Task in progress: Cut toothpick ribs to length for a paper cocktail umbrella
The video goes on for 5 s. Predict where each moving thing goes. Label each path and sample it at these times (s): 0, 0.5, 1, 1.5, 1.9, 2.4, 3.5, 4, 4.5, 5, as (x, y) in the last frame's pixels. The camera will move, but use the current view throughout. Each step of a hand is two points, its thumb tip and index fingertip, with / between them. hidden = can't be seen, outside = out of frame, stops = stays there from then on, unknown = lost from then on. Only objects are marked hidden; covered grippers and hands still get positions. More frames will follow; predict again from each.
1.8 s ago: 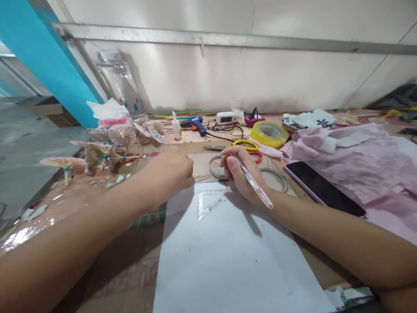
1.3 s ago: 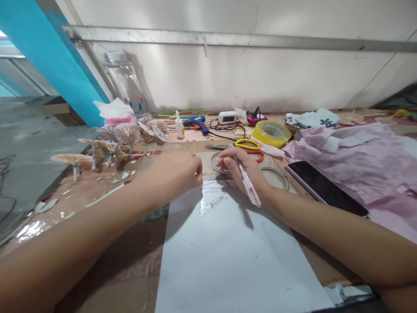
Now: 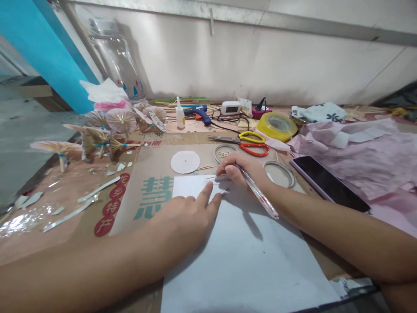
clear pen with red print: (258, 192) (255, 193) (255, 195) (256, 195) (256, 196) (254, 197) (253, 197) (262, 187) (277, 161) (272, 161)
right hand: (220, 167)/(220, 174) (217, 169)/(218, 175) (217, 170)/(218, 178) (217, 171)/(217, 178) (216, 171)/(218, 177) (216, 172)/(218, 178) (217, 172)/(218, 178) (225, 161)/(223, 167) (245, 137)/(224, 150) (240, 139)/(229, 148)

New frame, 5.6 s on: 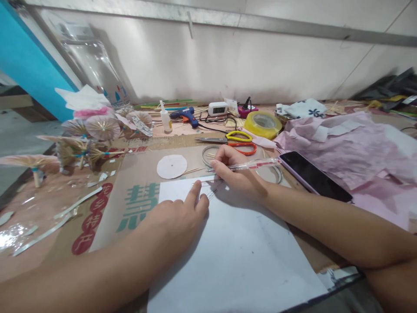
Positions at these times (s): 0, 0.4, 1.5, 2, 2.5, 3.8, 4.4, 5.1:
clear pen with red print: (248, 165) (243, 170) (238, 173) (238, 173) (239, 167) (260, 158) (252, 178) (236, 194)
wooden toothpick: (208, 180) (208, 180) (208, 180) (208, 180) (204, 181) (208, 147) hidden hidden
left hand: (184, 212)/(198, 200) (184, 215)/(199, 201) (186, 214)/(199, 200) (186, 214)/(198, 201) (195, 191)/(196, 187) (201, 153)/(196, 155) (187, 172)/(183, 179) (192, 175)/(190, 181)
right hand: (210, 161)/(219, 167) (207, 168)/(216, 172) (207, 173)/(218, 177) (207, 173)/(217, 177) (207, 169)/(218, 173) (232, 137)/(231, 143) (213, 161)/(214, 163) (205, 175)/(198, 180)

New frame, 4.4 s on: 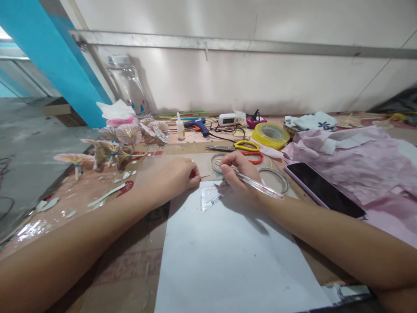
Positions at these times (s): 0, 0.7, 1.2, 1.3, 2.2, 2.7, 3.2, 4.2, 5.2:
clear pen with red print: (255, 184) (240, 198) (235, 197) (235, 197) (241, 199) stops
wooden toothpick: (205, 176) (206, 177) (207, 179) (208, 180) (205, 183) stops
left hand: (197, 176)/(192, 182) (201, 179)/(199, 184) (203, 185)/(204, 183) (200, 193)/(204, 188) (201, 206)/(205, 201) (199, 206)/(204, 201) (200, 206)/(202, 200) (196, 207)/(202, 199) (200, 206)/(202, 200)
right hand: (220, 167)/(222, 168) (212, 179)/(207, 183) (213, 183)/(210, 180) (215, 182)/(211, 181) (209, 179)/(205, 180) (207, 182)/(201, 183) stops

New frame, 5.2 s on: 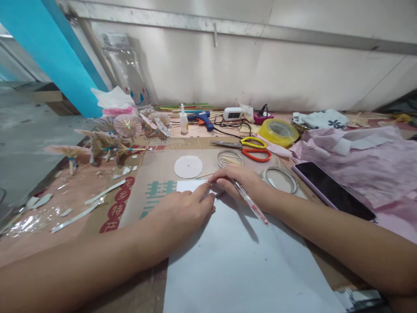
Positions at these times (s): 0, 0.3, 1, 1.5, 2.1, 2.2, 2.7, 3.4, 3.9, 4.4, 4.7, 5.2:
clear pen with red print: (250, 202) (250, 202) (245, 198) (248, 204) (248, 200) (247, 198) (245, 198) (241, 199) (245, 199) stops
left hand: (207, 205)/(209, 199) (205, 205)/(208, 198) (207, 203)/(209, 199) (198, 207)/(211, 194) (198, 209)/(211, 195) (198, 209)/(211, 195) (193, 212)/(211, 197) (201, 206)/(210, 194) (201, 211)/(213, 193) stops

